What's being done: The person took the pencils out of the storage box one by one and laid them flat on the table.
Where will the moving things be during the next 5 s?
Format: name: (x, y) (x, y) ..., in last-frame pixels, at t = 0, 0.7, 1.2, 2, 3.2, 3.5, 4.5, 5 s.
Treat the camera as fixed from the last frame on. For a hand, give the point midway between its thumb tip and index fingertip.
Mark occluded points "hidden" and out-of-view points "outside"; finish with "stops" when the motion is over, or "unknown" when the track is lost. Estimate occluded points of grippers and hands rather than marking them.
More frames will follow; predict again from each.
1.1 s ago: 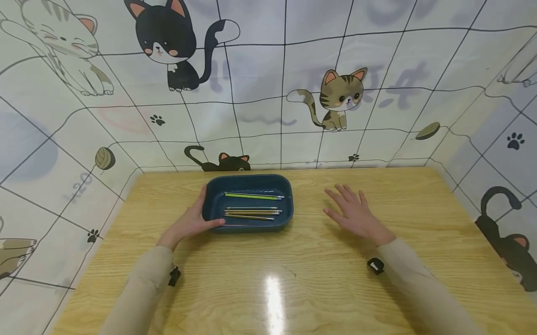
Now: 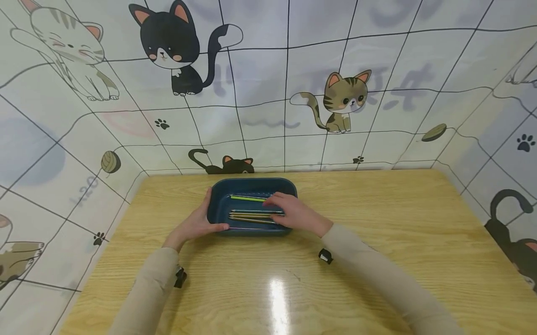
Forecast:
blue striped pencil: (255, 211) (255, 211) (256, 213) (252, 206) (272, 206) (287, 202) (316, 196) (330, 191)
right hand: (270, 212) (259, 213) (261, 215) (257, 209) (282, 210) (298, 206) (329, 199) (338, 191)

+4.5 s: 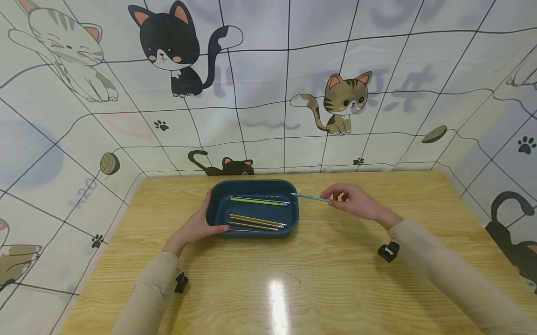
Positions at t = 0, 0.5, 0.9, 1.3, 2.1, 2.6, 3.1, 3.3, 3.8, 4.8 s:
blue striped pencil: (316, 198) (330, 192) (332, 189) (327, 189) stops
right hand: (329, 201) (339, 193) (339, 190) (333, 189) (331, 189) (332, 185) (320, 190) (311, 192) (287, 203) (254, 216)

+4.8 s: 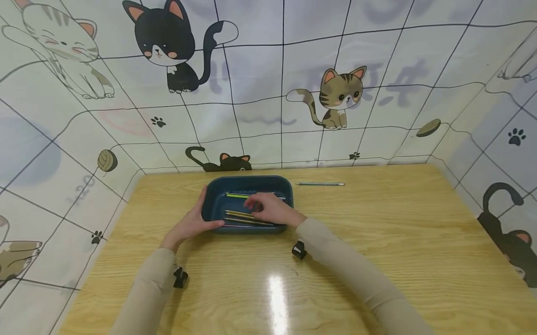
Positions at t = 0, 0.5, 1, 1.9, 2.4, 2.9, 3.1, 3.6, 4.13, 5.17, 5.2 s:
pale yellow pencil: (253, 215) (253, 215) (254, 217) (249, 211) (249, 201) (270, 194) (278, 195) (309, 194) (328, 193) (324, 190) (324, 190)
right hand: (251, 211) (255, 215) (257, 215) (253, 212) (255, 204) (276, 198) (285, 198) (317, 197) (336, 193) (332, 191) (331, 190)

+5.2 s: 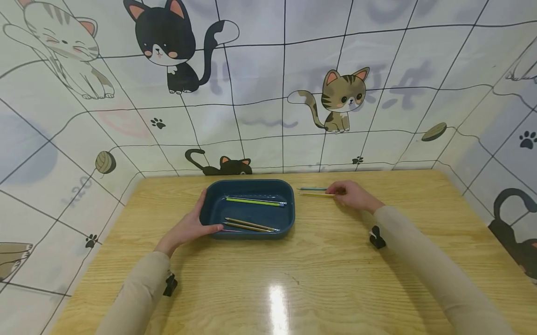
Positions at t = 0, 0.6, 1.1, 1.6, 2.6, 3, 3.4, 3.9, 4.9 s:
right hand: (334, 195) (333, 194) (331, 195) (333, 194) (334, 188) (317, 186) (292, 199) (275, 211) (256, 219)

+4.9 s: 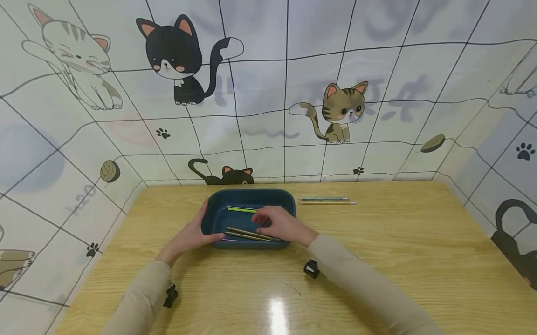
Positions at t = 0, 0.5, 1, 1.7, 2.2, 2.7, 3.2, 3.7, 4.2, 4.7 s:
golden yellow pencil: (253, 234) (253, 233) (255, 232) (249, 226) (248, 223) (256, 223) (279, 223) (302, 221) (320, 215) (330, 209)
right hand: (257, 228) (258, 234) (259, 236) (254, 229) (255, 227) (267, 228) (292, 226) (315, 223) (331, 215) (339, 209)

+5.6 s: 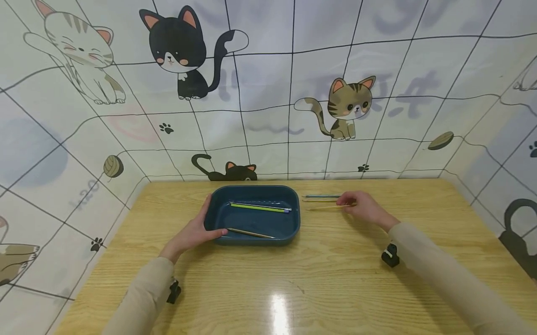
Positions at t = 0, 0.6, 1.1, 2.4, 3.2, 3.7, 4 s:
right hand: (344, 208) (343, 207) (342, 207) (336, 203) (290, 217) (268, 227) (264, 232)

